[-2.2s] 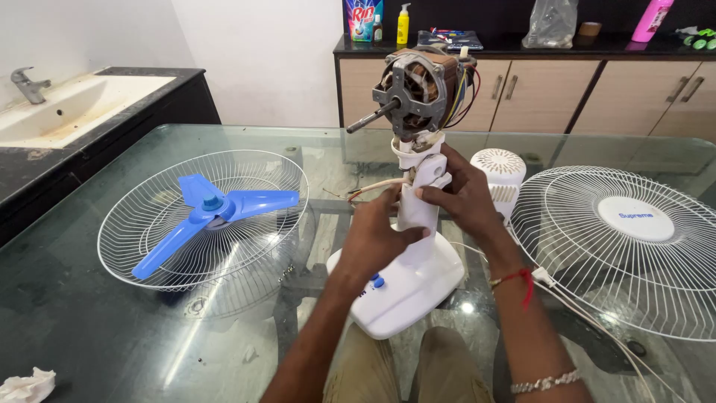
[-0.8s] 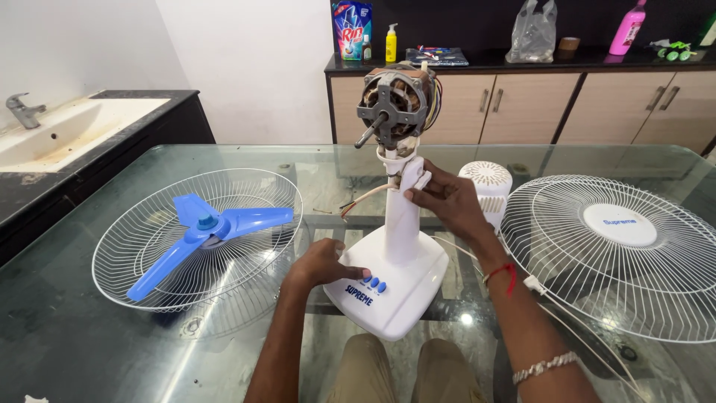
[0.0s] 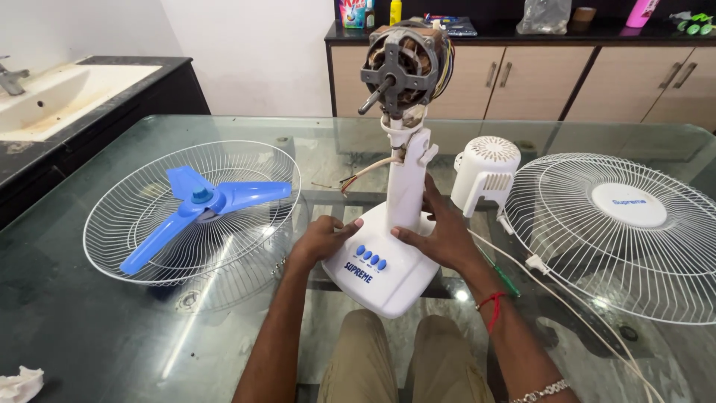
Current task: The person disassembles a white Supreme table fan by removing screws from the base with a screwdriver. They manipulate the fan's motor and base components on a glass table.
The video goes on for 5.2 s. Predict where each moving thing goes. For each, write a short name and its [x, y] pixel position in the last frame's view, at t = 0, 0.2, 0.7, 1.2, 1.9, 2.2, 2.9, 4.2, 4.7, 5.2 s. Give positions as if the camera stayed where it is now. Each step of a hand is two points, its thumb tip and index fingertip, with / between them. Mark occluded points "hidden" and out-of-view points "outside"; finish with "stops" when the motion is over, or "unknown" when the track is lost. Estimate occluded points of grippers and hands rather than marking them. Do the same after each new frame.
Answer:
white table fan body with exposed motor: [404, 204] [405, 205] [407, 207] [403, 204] [412, 199] [417, 194] [419, 192] [426, 212] [407, 227] [401, 236]
left hand: [363, 223]/[345, 245] [365, 227]/[342, 250] [376, 246]/[351, 250] [401, 206]/[392, 159] [373, 123]/[309, 74] [486, 34]/outside [465, 29]/[414, 8] [387, 11]/[388, 19] [346, 50]/[348, 59] [342, 83]/[344, 91]
right hand: [393, 234]/[427, 169] [382, 226]/[422, 174] [388, 229]/[418, 186] [388, 232]/[407, 189] [392, 225]/[418, 182] [396, 223]/[420, 183] [396, 225]/[417, 181] [393, 236]/[407, 214] [388, 225]/[399, 212] [385, 223]/[394, 225]

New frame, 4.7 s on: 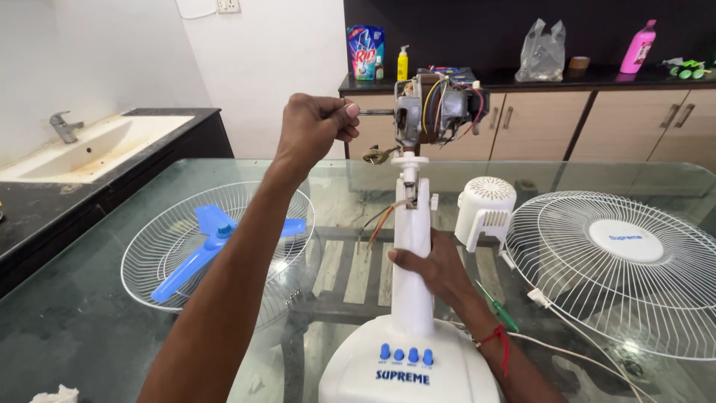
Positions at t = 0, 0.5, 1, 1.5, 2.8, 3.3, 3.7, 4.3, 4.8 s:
white table fan body with exposed motor: [412, 257] [407, 265] [406, 262] [404, 260] [391, 265] [393, 270] [395, 268] [401, 274] [402, 278]
left hand: [355, 107]/[357, 113] [353, 131]/[355, 138] [356, 138]/[358, 147] [359, 150]/[362, 159] [346, 166]/[348, 174] [346, 177]/[349, 183] [351, 182]/[354, 189] [358, 189]/[359, 195] [358, 193]/[360, 199]
right hand: [395, 256]/[405, 244] [392, 254]/[402, 256] [390, 246]/[401, 257] [389, 241]/[400, 265] [377, 238]/[388, 268] [379, 242]/[390, 269] [382, 242]/[393, 269] [388, 251]/[393, 265] [390, 257]/[393, 267]

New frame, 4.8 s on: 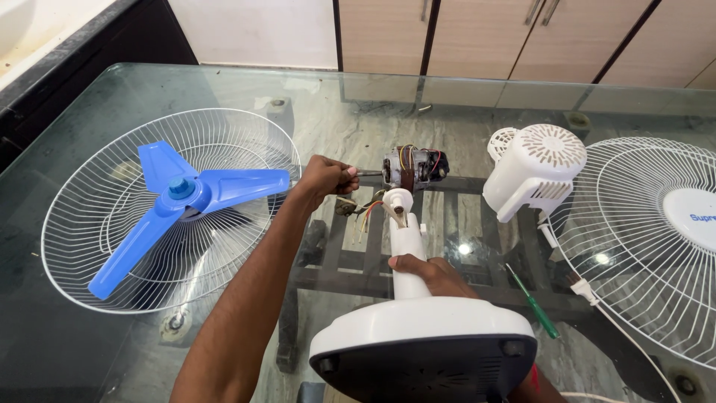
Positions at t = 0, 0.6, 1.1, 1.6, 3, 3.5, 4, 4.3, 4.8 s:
white table fan body with exposed motor: [414, 297] [416, 299] [421, 304] [421, 304] [427, 290] [425, 266] [412, 266] [417, 272] [423, 274]
left hand: [354, 167]/[356, 173] [359, 174]/[354, 170] [365, 163]/[351, 152] [333, 257]/[351, 234] [344, 349]/[356, 303] [356, 305]/[364, 267] [338, 308]/[345, 271] [334, 314]/[335, 271] [348, 305]/[337, 262]
right hand: [399, 271]/[401, 278] [404, 264]/[413, 291] [495, 218]/[485, 237] [584, 316]/[551, 300] [518, 338]/[510, 286] [502, 302]/[500, 257] [573, 288]/[570, 279] [557, 336]/[579, 333] [546, 355]/[553, 351]

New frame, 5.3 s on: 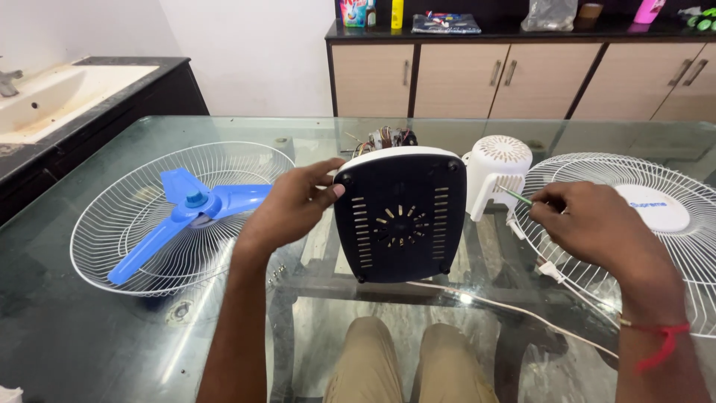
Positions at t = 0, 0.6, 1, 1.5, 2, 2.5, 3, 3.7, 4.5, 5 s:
white table fan body with exposed motor: [401, 209] [396, 208] [383, 209] [391, 210] [401, 209] [414, 208] [401, 210] [398, 209] [436, 206] [419, 212]
green screwdriver: [528, 203] [430, 205] [403, 185] [429, 197] [496, 169] [503, 154] [495, 157] [474, 165] [516, 161] [537, 137]
left hand: [343, 188]/[343, 160] [352, 188]/[357, 153] [355, 189]/[360, 151] [358, 181]/[360, 157] [345, 185]/[352, 165] [360, 186]/[366, 166] [347, 177]/[352, 158] [344, 181]/[349, 162] [399, 197]/[395, 169] [370, 192]/[370, 171]
right hand: [533, 209]/[536, 202] [421, 212]/[431, 194] [387, 183]/[399, 167] [409, 195]/[422, 182] [485, 157]/[474, 154] [497, 139]/[478, 141] [487, 140]/[476, 143] [446, 177]/[450, 151] [485, 157]/[488, 135] [527, 126]/[523, 110]

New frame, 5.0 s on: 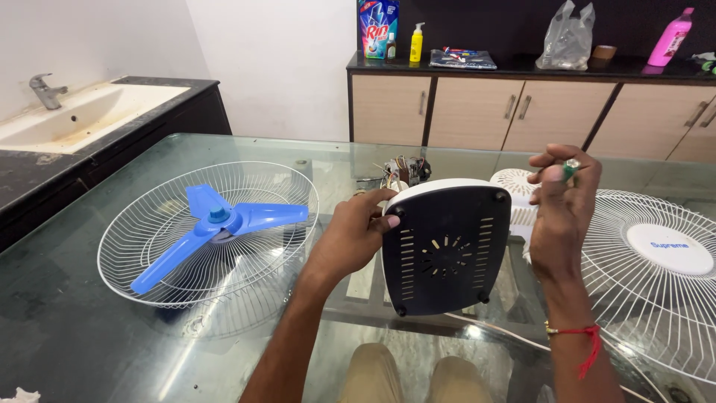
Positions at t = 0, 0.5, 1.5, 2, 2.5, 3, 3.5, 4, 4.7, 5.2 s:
white table fan body with exposed motor: [443, 240] [430, 237] [442, 220] stops
green screwdriver: [563, 174] [465, 229] [450, 241] [435, 257] [433, 255] [432, 255] [429, 256] [417, 238] stops
left hand: [397, 217]/[397, 197] [397, 218]/[396, 196] [405, 213]/[416, 180] [403, 230]/[413, 186] [408, 231]/[416, 186] [407, 232]/[415, 187] [405, 231]/[417, 185] [405, 229]/[417, 184] [399, 221]/[406, 198] [396, 223]/[403, 202]
right hand: [555, 164]/[551, 148] [472, 225]/[464, 208] [433, 241]/[454, 227] [416, 258]/[431, 248] [413, 253]/[435, 246] [412, 253]/[433, 245] [412, 247]/[423, 242] [411, 247]/[424, 239] [397, 251]/[415, 251] [400, 244]/[425, 249]

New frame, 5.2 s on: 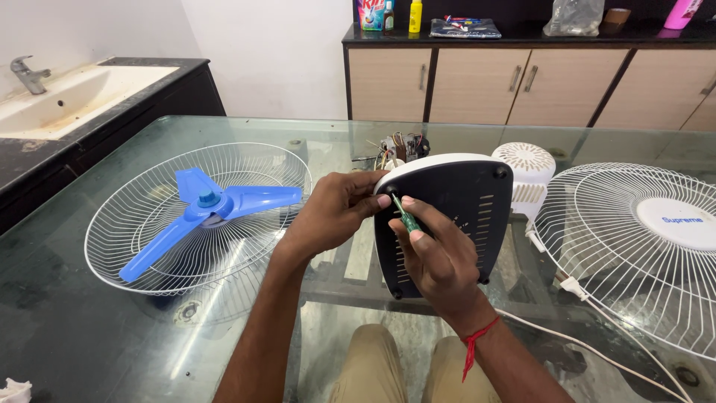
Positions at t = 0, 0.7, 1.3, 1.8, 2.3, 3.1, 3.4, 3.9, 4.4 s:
right hand: [390, 226]/[415, 230] [398, 232]/[403, 234] [395, 236]/[407, 226] [412, 237]/[387, 228] [405, 237]/[383, 234] [402, 230]/[395, 220] [403, 231]/[393, 222] [403, 233]/[395, 225] [402, 234]/[390, 226]

